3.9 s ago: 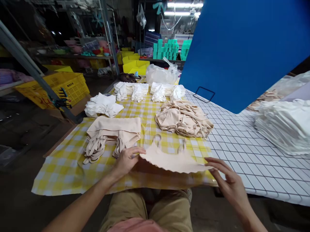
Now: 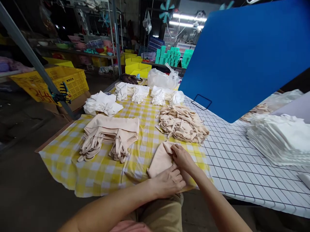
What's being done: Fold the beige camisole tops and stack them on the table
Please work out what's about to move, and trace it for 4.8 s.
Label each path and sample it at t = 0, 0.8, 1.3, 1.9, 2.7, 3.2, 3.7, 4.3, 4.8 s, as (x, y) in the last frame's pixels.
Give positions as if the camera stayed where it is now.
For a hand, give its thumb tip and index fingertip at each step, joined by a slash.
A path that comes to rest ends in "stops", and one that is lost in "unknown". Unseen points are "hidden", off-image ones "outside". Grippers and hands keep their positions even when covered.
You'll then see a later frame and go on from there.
beige camisole top: (162, 160) (167, 159) (167, 158) (176, 157) (234, 170) (169, 168) (168, 160) (163, 155) (169, 156)
left hand: (182, 185)/(182, 184) (156, 167)/(152, 163) (159, 161)/(162, 152) (148, 131)/(144, 135) (128, 111)/(115, 114) (146, 144)/(140, 145) (146, 139)/(145, 141) (143, 146)/(147, 140) (154, 155)/(154, 144)
right hand: (175, 154)/(171, 152) (191, 165)/(178, 159) (185, 163)/(184, 165) (201, 161)/(202, 166) unknown

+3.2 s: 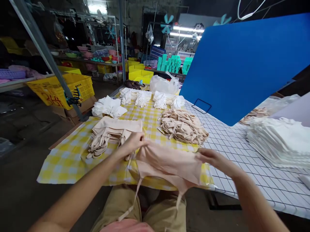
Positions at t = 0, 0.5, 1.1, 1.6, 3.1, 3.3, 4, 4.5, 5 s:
beige camisole top: (170, 164) (169, 160) (164, 155) (170, 156) (163, 155) (163, 154) (172, 156) (170, 155) (168, 154)
left hand: (149, 142)/(143, 143) (148, 140)/(148, 141) (146, 146)/(149, 141) (156, 155)/(156, 145) (196, 166)/(191, 152) (194, 166)/(191, 152) (240, 206)/(238, 215) (216, 192)/(211, 205) (178, 164)/(178, 164)

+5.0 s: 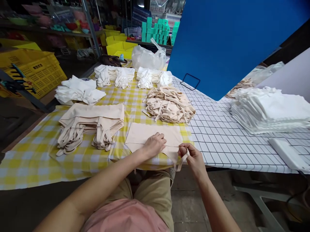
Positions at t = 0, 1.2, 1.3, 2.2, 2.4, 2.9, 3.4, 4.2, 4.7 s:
beige camisole top: (153, 137) (151, 136) (151, 136) (155, 137) (156, 138) (156, 139) (153, 140) (146, 141) (148, 139)
left hand: (164, 145)/(164, 145) (164, 141)/(164, 143) (164, 141)/(164, 143) (161, 146)/(165, 146) (158, 147)/(164, 144) (134, 152)/(141, 146) (139, 155)/(142, 147) (154, 167)/(160, 168) (147, 160)/(149, 162)
right hand: (180, 147)/(180, 148) (173, 143)/(166, 144) (171, 142)/(166, 143) (186, 165)/(183, 158) (183, 176)/(184, 169) (129, 172)/(129, 171) (158, 191)/(156, 195) (158, 158)/(157, 159) (146, 159)/(146, 165)

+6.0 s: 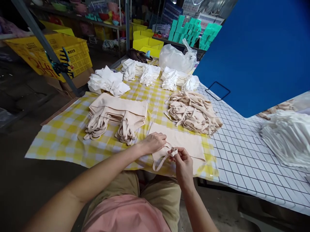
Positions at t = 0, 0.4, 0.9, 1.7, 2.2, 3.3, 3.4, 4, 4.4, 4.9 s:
beige camisole top: (177, 142) (177, 140) (176, 138) (176, 138) (178, 141) (178, 144) (179, 144) (190, 137) (177, 150) (209, 154)
left hand: (164, 145)/(163, 146) (165, 142)/(164, 144) (166, 142)/(164, 143) (166, 141)/(166, 143) (163, 142)/(165, 145) (153, 125)/(153, 124) (153, 125)/(155, 122) (153, 129)/(156, 132) (145, 147)/(152, 148) (159, 118)/(156, 122)
right hand: (173, 149)/(173, 151) (171, 143)/(169, 142) (168, 141)/(166, 141) (172, 143)/(167, 142) (169, 146)/(164, 146) (195, 143)/(199, 145) (197, 142)/(198, 142) (210, 154)/(210, 153) (203, 168)/(196, 164) (254, 155)/(240, 149)

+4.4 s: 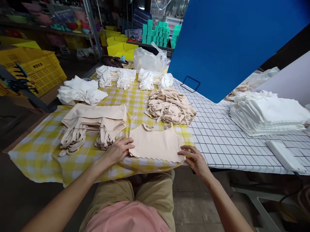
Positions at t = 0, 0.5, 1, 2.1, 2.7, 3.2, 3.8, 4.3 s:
beige camisole top: (156, 145) (165, 141) (117, 114) (91, 114) (97, 112) stops
beige camisole top: hidden hidden hidden hidden hidden (173, 100) (160, 102) (148, 137)
left hand: (127, 149)/(135, 148) (127, 119)/(127, 123) (74, 86)/(89, 93) (75, 104)/(76, 109) (92, 113)/(93, 107) (92, 119)/(92, 109) (157, 117)/(152, 104) (141, 122)/(143, 122)
right hand: (184, 155)/(178, 154) (210, 134)/(201, 131) (183, 92)/(180, 98) (123, 107)/(124, 111) (114, 114)/(112, 109) (172, 103)/(172, 99) (174, 82)/(175, 92) (165, 117)/(165, 117)

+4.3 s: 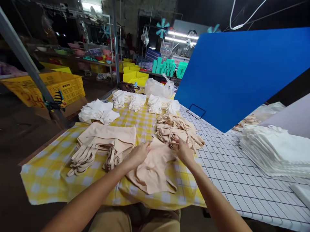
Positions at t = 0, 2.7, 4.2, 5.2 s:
beige camisole top: (155, 164) (182, 190) (160, 168) (160, 167)
left hand: (150, 147)/(151, 147) (136, 154)/(126, 153) (175, 186)/(175, 169) (190, 193)/(193, 181)
right hand: (174, 144)/(173, 144) (218, 175)/(217, 176) (183, 214)/(179, 209) outside

